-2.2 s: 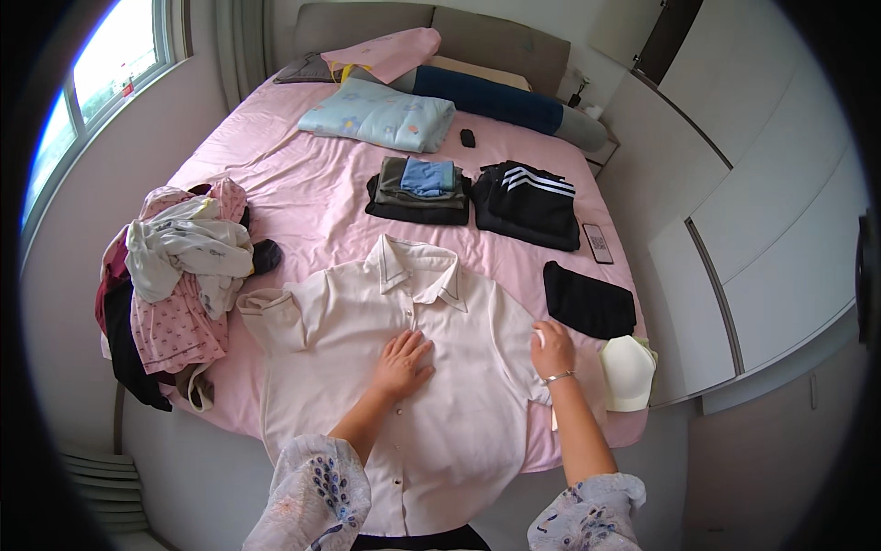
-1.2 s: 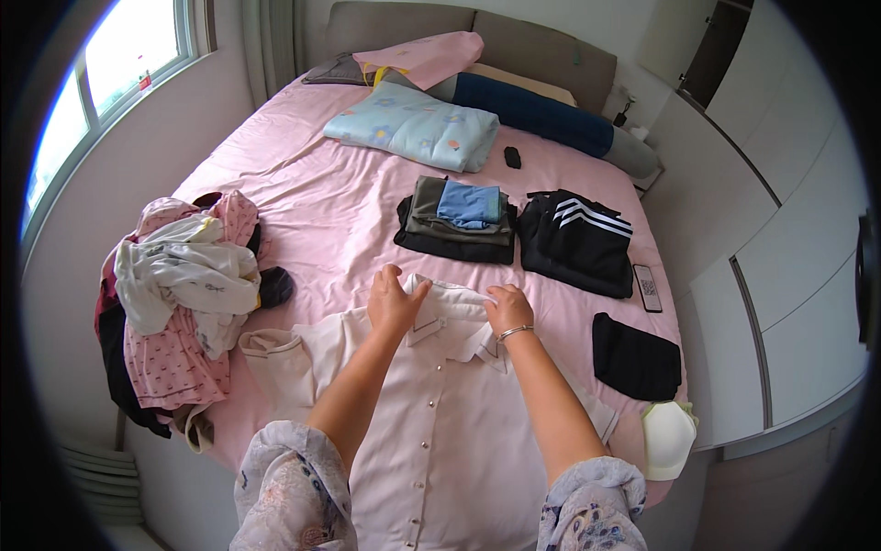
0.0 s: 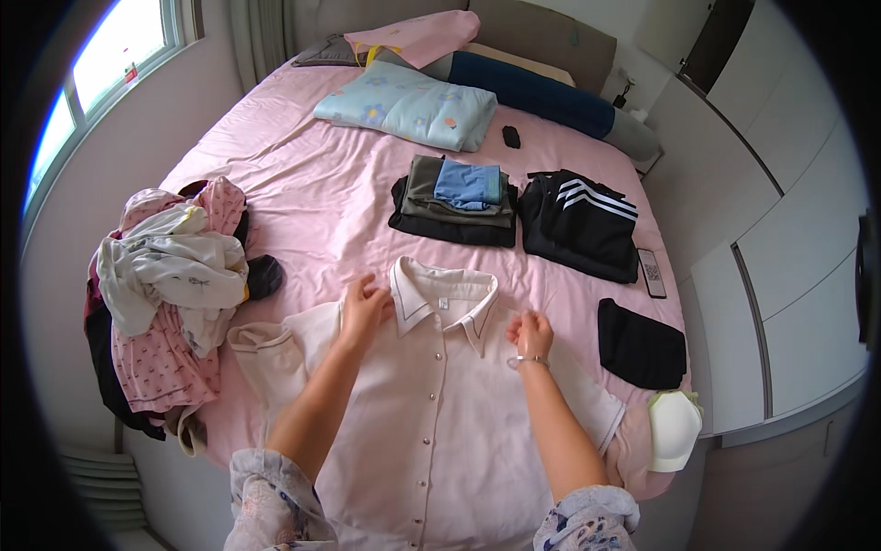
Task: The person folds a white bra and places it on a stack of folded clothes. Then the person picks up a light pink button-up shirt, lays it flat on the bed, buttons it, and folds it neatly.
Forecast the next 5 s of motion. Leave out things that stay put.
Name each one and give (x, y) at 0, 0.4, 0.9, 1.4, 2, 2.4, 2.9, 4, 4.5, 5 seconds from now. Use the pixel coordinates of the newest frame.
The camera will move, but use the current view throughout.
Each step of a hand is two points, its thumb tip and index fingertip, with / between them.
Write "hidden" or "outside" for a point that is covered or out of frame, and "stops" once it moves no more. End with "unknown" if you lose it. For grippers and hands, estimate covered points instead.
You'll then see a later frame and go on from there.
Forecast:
light pink button-up shirt: (434, 406) (432, 409) (431, 408) (432, 409) (431, 412) (433, 409) (431, 405) (401, 439) stops
left hand: (389, 287)/(377, 276) (393, 309)/(378, 289) (386, 271)/(377, 265) (396, 276)/(395, 266) (399, 274)/(391, 261) (394, 271)/(387, 272) (417, 330)/(402, 294) (264, 375)/(259, 351) (253, 380)/(252, 377) (232, 357)/(224, 349)
right hand: (522, 310)/(520, 310) (491, 331)/(506, 317) (462, 279)/(462, 270) (450, 286)/(447, 282) (457, 277)/(460, 272) (479, 272)/(482, 267) (462, 323)/(487, 292) (484, 479)/(501, 456) stops

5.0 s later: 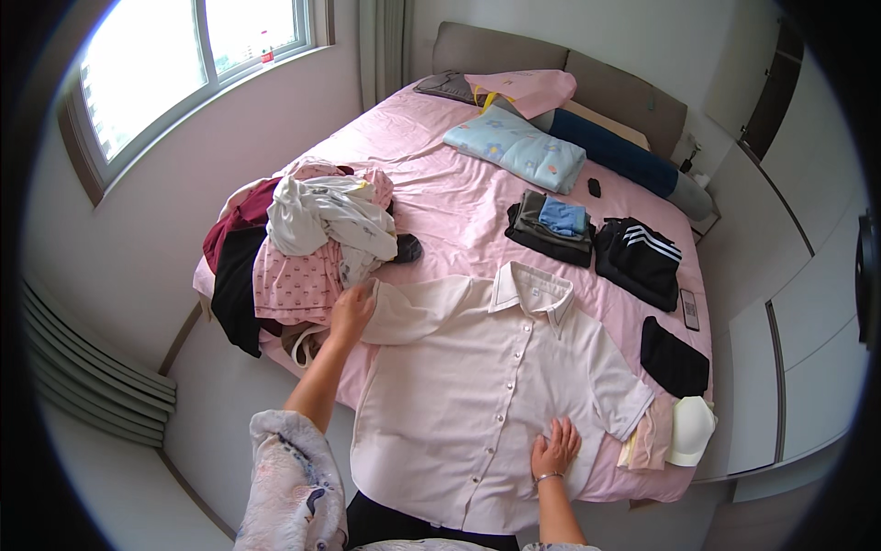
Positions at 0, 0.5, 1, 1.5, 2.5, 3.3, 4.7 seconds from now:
light pink button-up shirt: (486, 386) (486, 385) (482, 381) (485, 391) (488, 383) (495, 392) (500, 412)
left hand: (370, 298)/(362, 291) (358, 296)/(356, 286) (369, 311)/(364, 304) (364, 291)/(367, 299) (354, 337)/(346, 319) (353, 445)/(362, 441) (448, 519)/(464, 507)
right hand: (540, 439)/(557, 421) (540, 441)/(556, 423) (498, 343)/(503, 327) (465, 293)/(468, 286) (446, 434)/(454, 403) (550, 495)/(550, 488) (574, 533)/(577, 522)

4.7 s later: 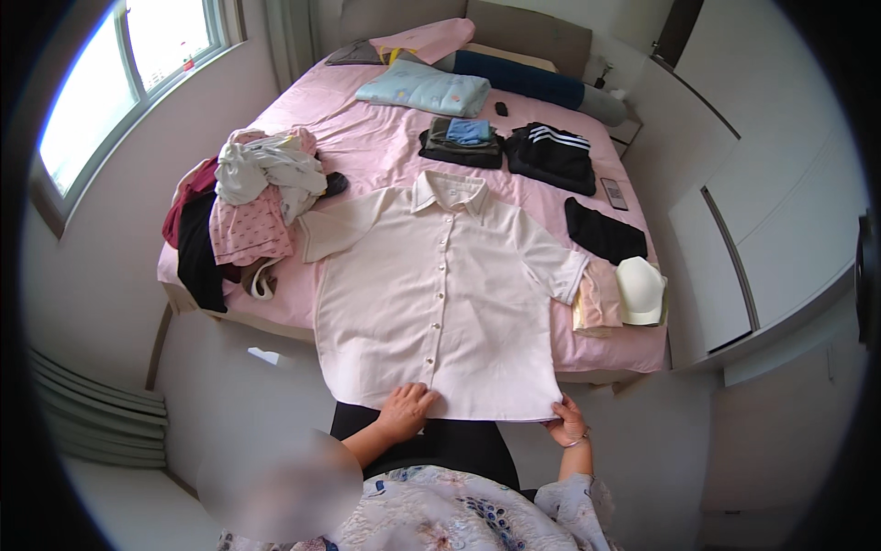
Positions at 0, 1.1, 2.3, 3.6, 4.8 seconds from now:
light pink button-up shirt: (440, 292) (435, 293) (430, 286) (422, 288) (429, 287)
left hand: (424, 412)/(434, 395) (412, 413)/(409, 376) (339, 362)/(338, 354) (323, 375)/(321, 374) (315, 388)/(317, 397)
right hand: (553, 405)/(552, 394) (532, 422)/(534, 420) (436, 306)/(435, 301) (444, 365)/(444, 361) (461, 357)/(463, 358)

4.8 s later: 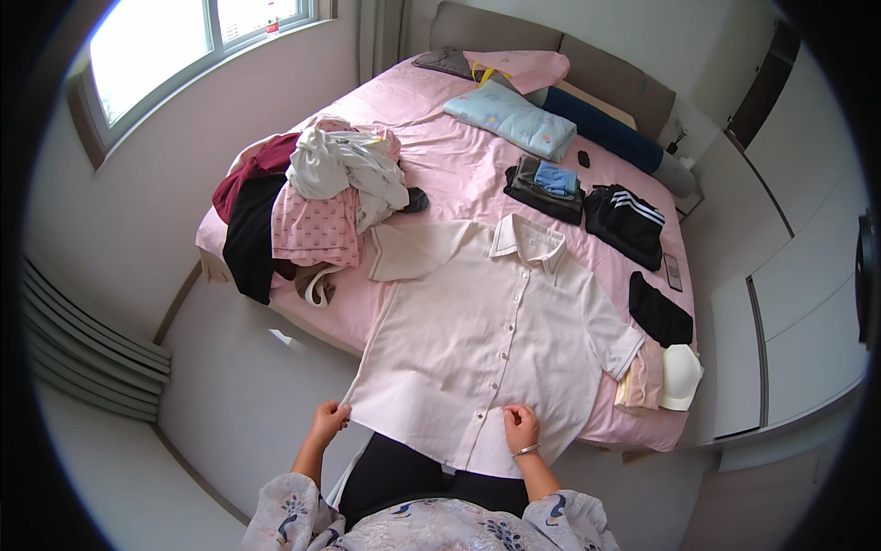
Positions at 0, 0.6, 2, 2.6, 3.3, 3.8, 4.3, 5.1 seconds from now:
left hand: (348, 406)/(348, 414) (354, 409)/(354, 409) (372, 265)/(371, 261) (404, 244)/(403, 239) (413, 246)/(412, 241) (412, 250)/(411, 246) (429, 237)/(427, 228) (499, 267)/(495, 248)
right hand: (507, 410)/(508, 411) (509, 408)/(510, 409) (526, 399)/(526, 400) (509, 371)/(520, 351) (613, 360)/(616, 371) (609, 352)/(621, 351) (624, 321)/(627, 317) (547, 286)/(553, 269)

